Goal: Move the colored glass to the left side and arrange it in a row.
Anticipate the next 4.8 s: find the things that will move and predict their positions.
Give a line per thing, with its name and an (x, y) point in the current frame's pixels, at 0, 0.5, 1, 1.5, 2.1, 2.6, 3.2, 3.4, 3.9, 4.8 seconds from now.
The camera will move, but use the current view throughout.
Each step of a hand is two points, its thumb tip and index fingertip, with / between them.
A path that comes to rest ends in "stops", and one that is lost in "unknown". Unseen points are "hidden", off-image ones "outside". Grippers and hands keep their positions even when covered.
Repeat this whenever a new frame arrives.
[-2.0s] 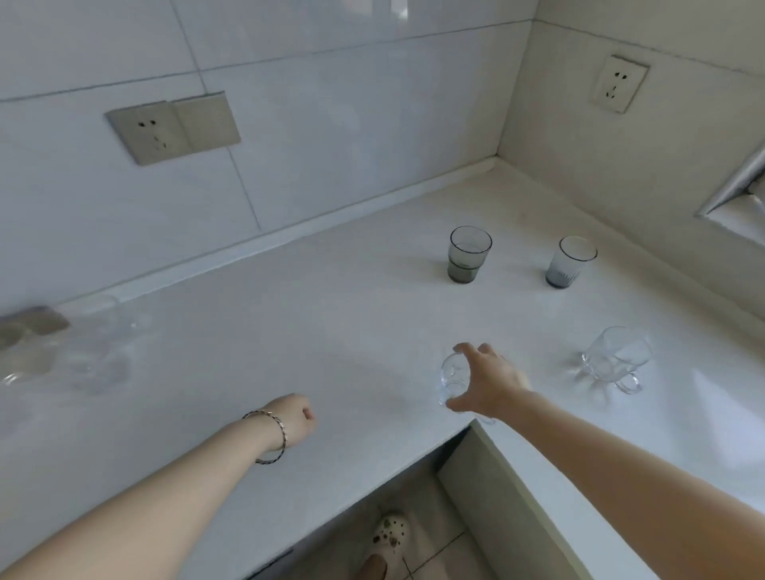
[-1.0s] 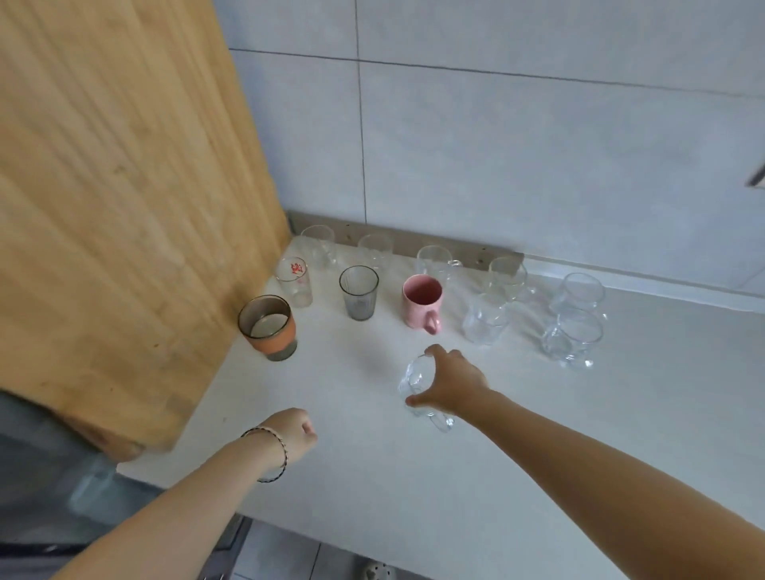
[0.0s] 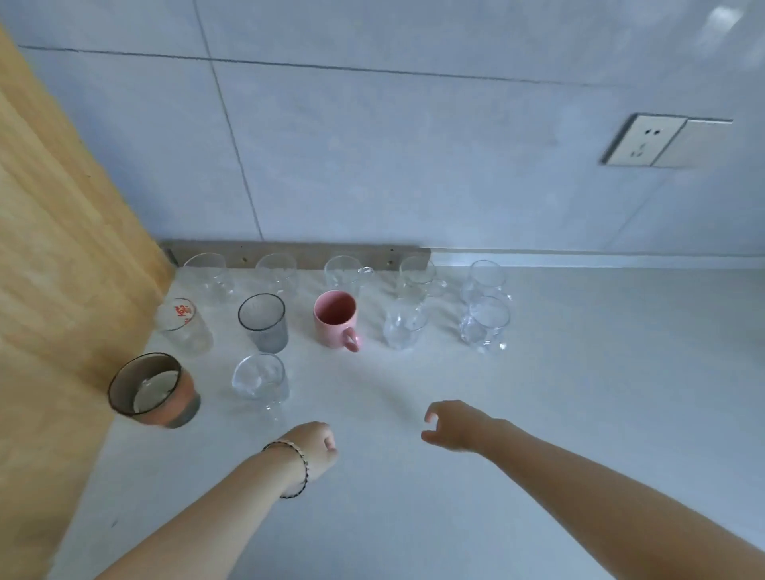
clear faceted glass mug: outside outside outside outside outside (490, 402) (339, 392) (344, 390) (334, 389) (334, 389)
left hand: (332, 443)/(335, 449) (646, 431)/(662, 438) outside outside (712, 430)/(742, 440) (403, 446)/(408, 452) (301, 476)/(304, 484) (314, 466)/(319, 472) (491, 420)/(491, 425) outside
right hand: (424, 431)/(426, 418) outside outside outside outside (510, 431)/(493, 369) (345, 419)/(328, 363) (363, 414)/(346, 353) (604, 439)/(591, 425) outside

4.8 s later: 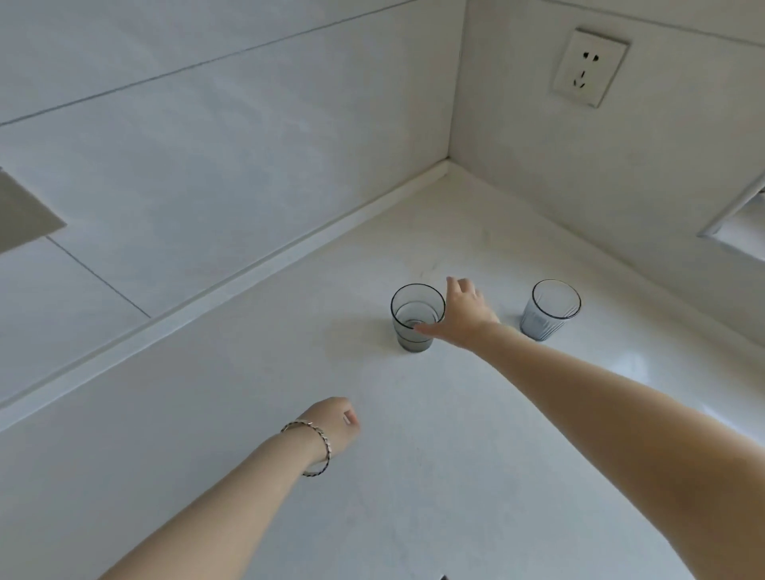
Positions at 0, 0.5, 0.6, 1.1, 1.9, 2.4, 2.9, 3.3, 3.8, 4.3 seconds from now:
smoky green tumbler: (416, 317) (414, 316) (407, 326) (233, 456) outside outside stops
blue ribbed tumbler: (549, 310) (549, 310) (549, 310) (549, 310) (549, 310) (549, 310) (549, 310) (549, 310) (536, 312) (393, 366)
left hand: (353, 417)/(355, 427) (311, 443)/(315, 450) (295, 454)/(298, 462) outside outside outside outside (368, 449)/(371, 460) (377, 439)/(384, 445) (271, 517)/(279, 520)
right hand: (416, 327)/(447, 284) (396, 330)/(427, 283) (390, 339)/(420, 291) (181, 510)/(209, 410) outside outside (297, 535)/(307, 508) (512, 370)/(509, 356) (533, 321)/(548, 282) (377, 397)/(378, 338)

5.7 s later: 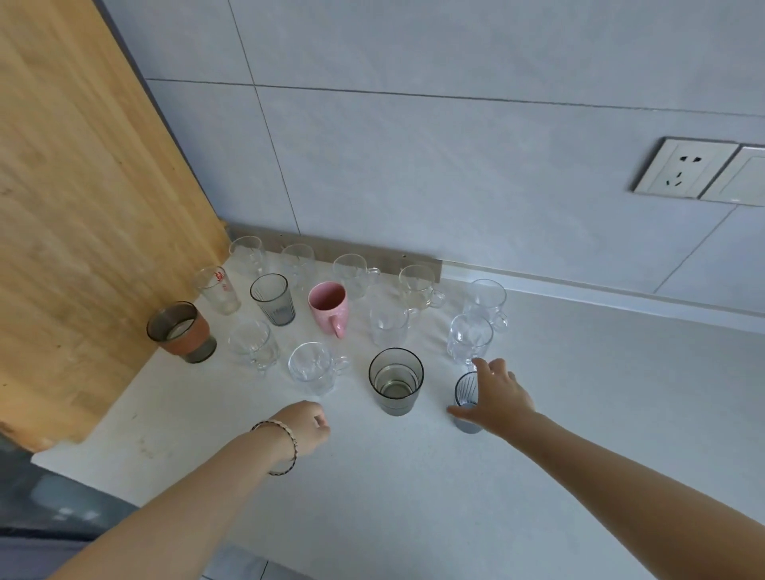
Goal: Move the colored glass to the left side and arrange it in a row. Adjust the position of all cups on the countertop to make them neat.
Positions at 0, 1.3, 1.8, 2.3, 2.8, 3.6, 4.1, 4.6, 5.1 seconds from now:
yellowish clear glass mug: (417, 285) (417, 285) (417, 285) (417, 285) (417, 285) (417, 285) (417, 285) (399, 278) (406, 277)
left hand: (324, 423)/(323, 426) (241, 257)/(262, 226) (257, 256)/(260, 232) (261, 251)/(258, 229) (304, 262)/(305, 232) (305, 261)/(307, 238) (352, 277)/(364, 249) (352, 277)/(364, 251) (405, 286)/(420, 255)
right hand: (446, 405)/(473, 361) (273, 254)/(312, 239) (282, 267)/(304, 234) (275, 264)/(303, 235) (339, 278)/(368, 254) (323, 269)/(364, 254) (394, 285)/(433, 264) (382, 283)/(411, 257) (461, 283)/(511, 273)

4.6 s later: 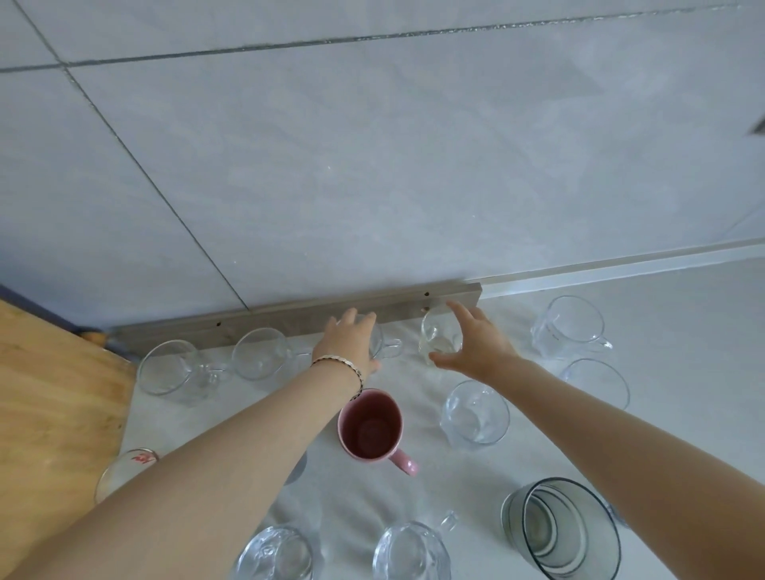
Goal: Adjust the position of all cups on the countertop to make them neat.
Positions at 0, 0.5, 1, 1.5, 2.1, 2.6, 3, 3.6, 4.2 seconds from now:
clear glass with red print: (127, 474) (127, 474) (127, 474) (127, 474) (127, 474) (157, 455) (163, 457) stops
gray ribbed tumbler: (296, 468) (296, 468) (296, 468) (296, 468) (296, 468) (243, 440) (237, 442) (248, 442) (248, 442)
clear glass mug: (476, 414) (476, 414) (476, 414) (476, 414) (476, 414) (476, 414) (476, 414) (476, 414) (456, 409)
yellowish clear glass mug: (442, 332) (460, 333) (458, 330) (448, 334) stops
thin clear glass mug: (569, 325) (569, 325) (518, 326) (521, 328) (526, 325) stops
left hand: (376, 360)/(371, 308) (475, 353)/(470, 295) (465, 347)/(460, 306) (458, 353)/(445, 300) (141, 504)/(126, 426) (178, 465)/(155, 429) (182, 471)/(156, 429) (395, 457)/(397, 380) (397, 433)/(359, 393)
right hand: (428, 355)/(446, 297) (546, 319)/(596, 281) (513, 347)/(512, 288) (520, 355)/(523, 295) (220, 511)/(258, 405) (217, 476)/(265, 398) (210, 483)/(260, 392) (459, 450)/(486, 365) (438, 441)/(470, 380)

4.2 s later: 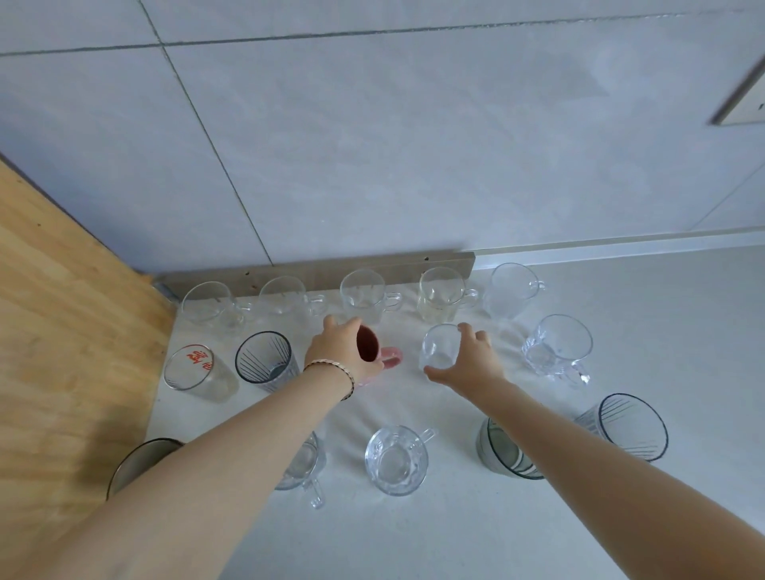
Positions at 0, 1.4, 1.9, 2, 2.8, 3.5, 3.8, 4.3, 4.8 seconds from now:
clear patterned glass mug: (301, 462) (301, 462) (301, 462) (301, 462) (301, 462) (254, 455) (253, 458) (264, 458) (283, 447)
clear faceted glass mug: (397, 459) (397, 459) (397, 459) (397, 459) (397, 459) (397, 459) (397, 459) (381, 454) (376, 438)
smoky glass with orange band: (141, 464) (141, 464) (141, 464) (141, 464) (175, 470) (183, 449) (186, 446) (175, 454) (175, 454)
thick clear glass mug: (557, 346) (530, 338) (523, 348) stops
left hand: (391, 358)/(362, 330) (471, 363)/(451, 321) (471, 365)/(452, 323) (471, 366)/(453, 323) (193, 473)/(159, 420) (206, 469)/(166, 411) (208, 468)/(169, 411) (274, 484)/(255, 398) (288, 469)/(292, 415)
right hand: (425, 370)/(457, 327) (527, 364)/(529, 302) (525, 377)/(522, 313) (526, 378)/(522, 312) (269, 495)/(279, 396) (233, 483)/(271, 409) (237, 489)/(265, 410) (348, 476)/(355, 405) (359, 469)/(387, 391)

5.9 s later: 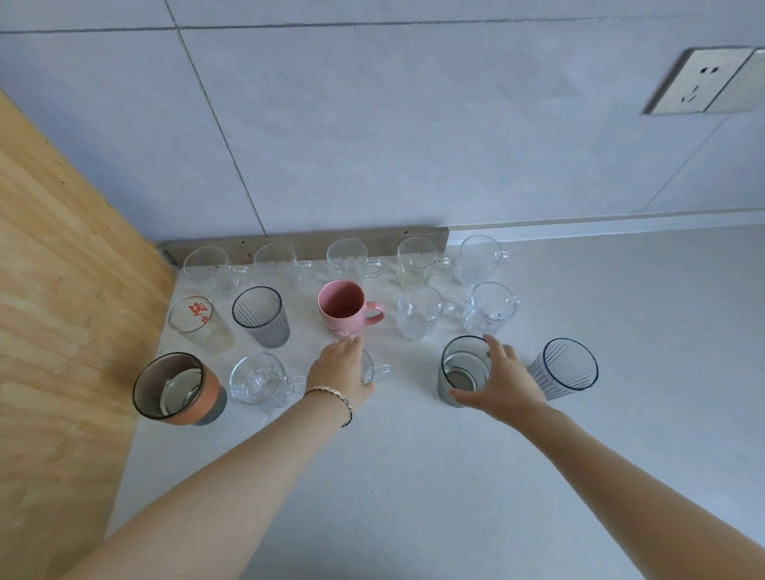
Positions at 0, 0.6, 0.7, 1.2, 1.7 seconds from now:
smoky green tumbler: (465, 370) (434, 359) (436, 360) (445, 363) (441, 365)
blue ribbed tumbler: (563, 368) (563, 368) (563, 368) (557, 369) (510, 359)
left hand: (371, 382)/(360, 334) (373, 383)/(358, 338) (377, 382)/(362, 341) (457, 392)/(443, 327) (455, 395)/(438, 329)
right hand: (448, 393)/(484, 331) (409, 379)/(459, 333) (422, 386)/(463, 337) (543, 385)/(578, 342) (490, 376)/(530, 339)

